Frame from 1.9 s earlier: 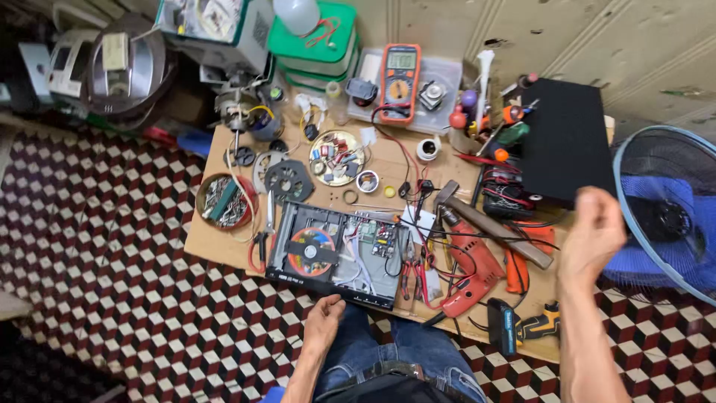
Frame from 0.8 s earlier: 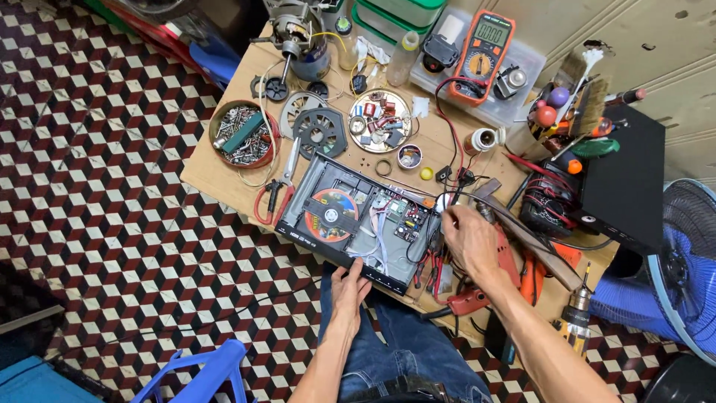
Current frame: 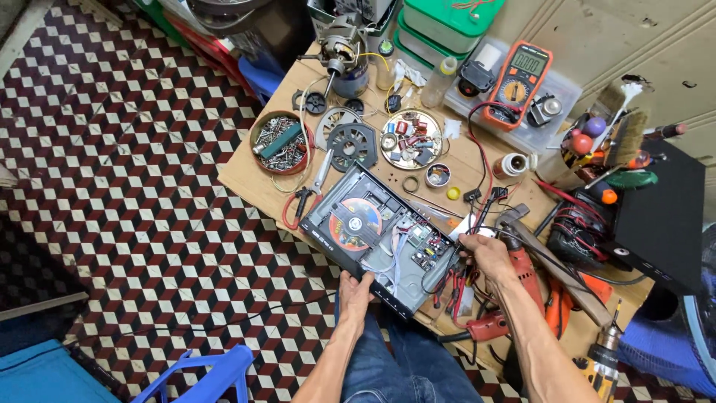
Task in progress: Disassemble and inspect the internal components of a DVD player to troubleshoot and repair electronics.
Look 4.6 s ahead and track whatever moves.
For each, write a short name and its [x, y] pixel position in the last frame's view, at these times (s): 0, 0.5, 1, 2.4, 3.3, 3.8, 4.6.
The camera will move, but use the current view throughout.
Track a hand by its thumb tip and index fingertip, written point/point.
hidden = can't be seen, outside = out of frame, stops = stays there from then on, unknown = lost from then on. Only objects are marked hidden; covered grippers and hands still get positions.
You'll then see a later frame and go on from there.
open DVD player chassis: [380, 238] [381, 234] [381, 234] [381, 234] [373, 235] [363, 240] [362, 227]
black power cord: [548, 257] [529, 301] [555, 288] [535, 320] [466, 332] [442, 320] [351, 300]
left hand: [370, 273]/[363, 273] [455, 295]/[449, 264] [482, 296]/[482, 287] [452, 284]/[445, 287] [345, 275]/[326, 263] [349, 270]/[340, 260] [343, 206]/[354, 179]
right hand: [460, 237]/[457, 244] [471, 280]/[467, 272] [560, 281]/[552, 267] outside [467, 328]/[477, 320] [451, 333]/[452, 317] [363, 313]/[380, 285]

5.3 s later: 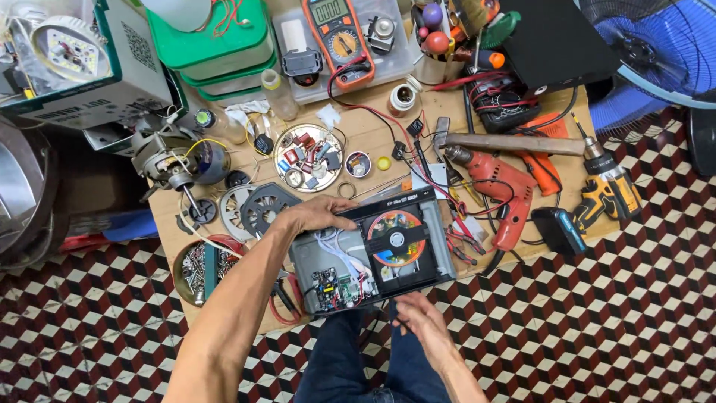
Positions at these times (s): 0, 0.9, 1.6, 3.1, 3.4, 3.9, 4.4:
open DVD player chassis: [369, 253] [363, 255] [347, 256] stops
black power cord: [378, 313] [376, 324] hidden [331, 377] [335, 370] [328, 376] [307, 382]
left hand: [354, 232]/[366, 216] [310, 253]/[297, 229] [287, 342]/[274, 323] [289, 302]/[289, 303] [290, 301]/[293, 298] [282, 303]/[278, 297] [282, 363]/[294, 363]
right hand: [399, 307]/[395, 298] [457, 252]/[468, 238] [448, 229]/[456, 212] [354, 341]/[373, 304] [353, 339]/[376, 301] [353, 339]/[376, 300] [306, 395]/[298, 359]

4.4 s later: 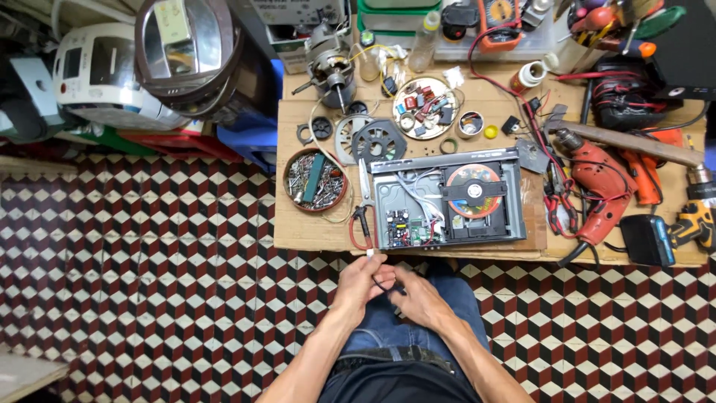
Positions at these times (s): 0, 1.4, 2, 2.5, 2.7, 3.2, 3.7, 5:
black power cord: [388, 290] [655, 20] [550, 158] [532, 176] stops
yellow and black cordless drill: [688, 227] [688, 227] [688, 227] [695, 227] [687, 235] [707, 276] [694, 346] [461, 227]
left hand: [380, 257]/[386, 264] [532, 28]/[528, 43] [440, 86]/[431, 86] [370, 205]/[383, 201] [360, 222]/[365, 219] [366, 251]/[357, 240] [373, 222]/[372, 198] [384, 221]/[386, 209]
right hand: [393, 292]/[391, 262] [704, 97]/[692, 88] [636, 155]/[627, 139] outside [666, 224]/[675, 226] outside outside [432, 235]/[447, 225]

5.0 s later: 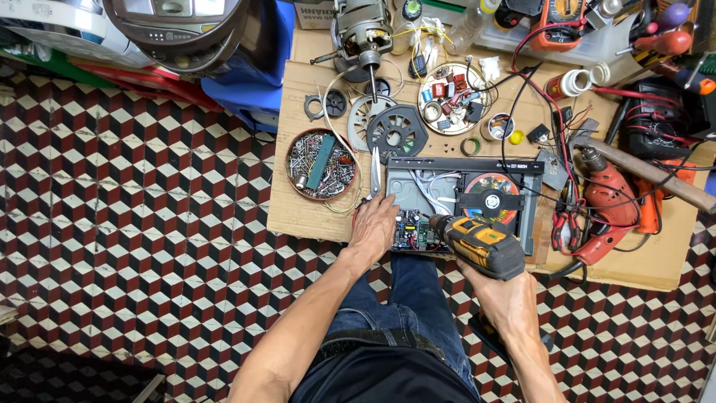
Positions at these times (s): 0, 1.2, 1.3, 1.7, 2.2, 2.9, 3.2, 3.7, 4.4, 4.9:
yellow and black cordless drill: [483, 249] [463, 234] [462, 233] [465, 233] [471, 235] [458, 234] [453, 233] [449, 234] [441, 229] [442, 230]
right hand: [462, 265]/[475, 251] [451, 254]/[460, 235] [448, 253]/[458, 236] [448, 253]/[456, 233] [453, 256]/[462, 239] [435, 256]/[443, 237] [436, 254]/[443, 240] [433, 257]/[441, 237] [426, 252]/[443, 236] [426, 251]/[444, 233]

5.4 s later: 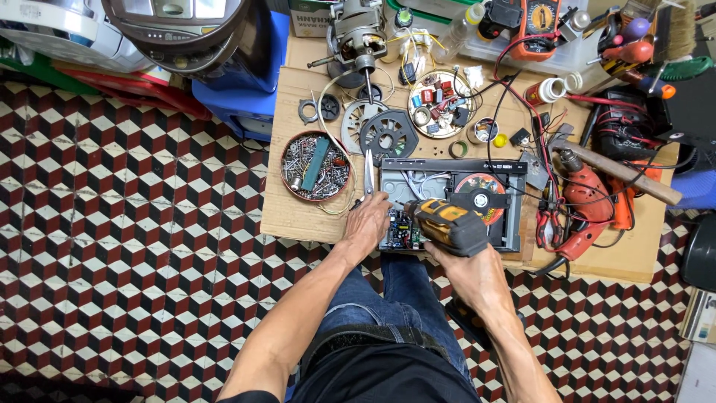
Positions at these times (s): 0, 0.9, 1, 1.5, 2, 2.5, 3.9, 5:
yellow and black cordless drill: [451, 227] [537, 285] [538, 286] [539, 292] [538, 294] [557, 314] [678, 304] [664, 256]
small circuit board with yellow transformer: [401, 228] [401, 228] [401, 228] [401, 228] [401, 228] [403, 220] [383, 205] [417, 226]
left hand: [385, 219]/[388, 208] [409, 200]/[405, 199] [411, 198]/[407, 198] [408, 203]/[401, 191] [419, 204]/[403, 196] [413, 208]/[410, 200] [386, 191]/[372, 180] [405, 207]/[416, 212]
right hand: [427, 246]/[437, 229] [490, 288]/[494, 285] [491, 289]/[496, 283] [492, 292]/[497, 287] [493, 294]/[496, 288] [510, 307]/[510, 300] [688, 291]/[676, 281] [443, 248]/[442, 230]

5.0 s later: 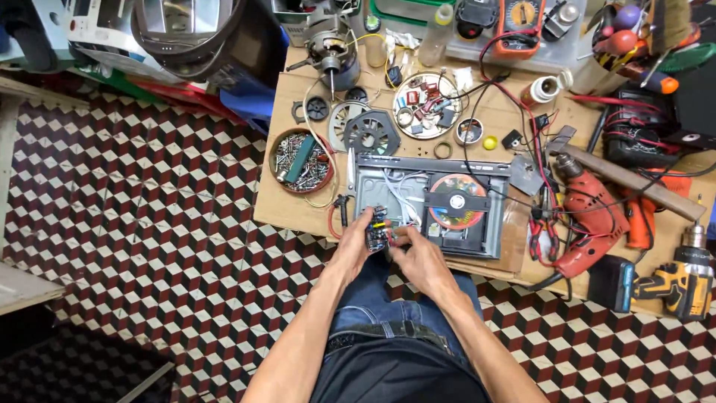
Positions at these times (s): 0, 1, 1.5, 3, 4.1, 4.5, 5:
small circuit board with yellow transformer: [378, 228] [372, 229] [375, 229] [392, 232] [402, 201] [423, 206] [489, 168]
left hand: [367, 209]/[383, 216] [357, 214]/[378, 213] [359, 214]/[380, 215] [388, 226]/[393, 223] [370, 174]/[417, 187] [401, 176]/[440, 189] [463, 159]/[480, 158]
right hand: [395, 250]/[400, 234] [383, 239]/[385, 232] [383, 238]/[384, 233] [397, 242]/[395, 244] [447, 210]/[451, 184] [457, 207]/[461, 181] [526, 177]/[527, 150]

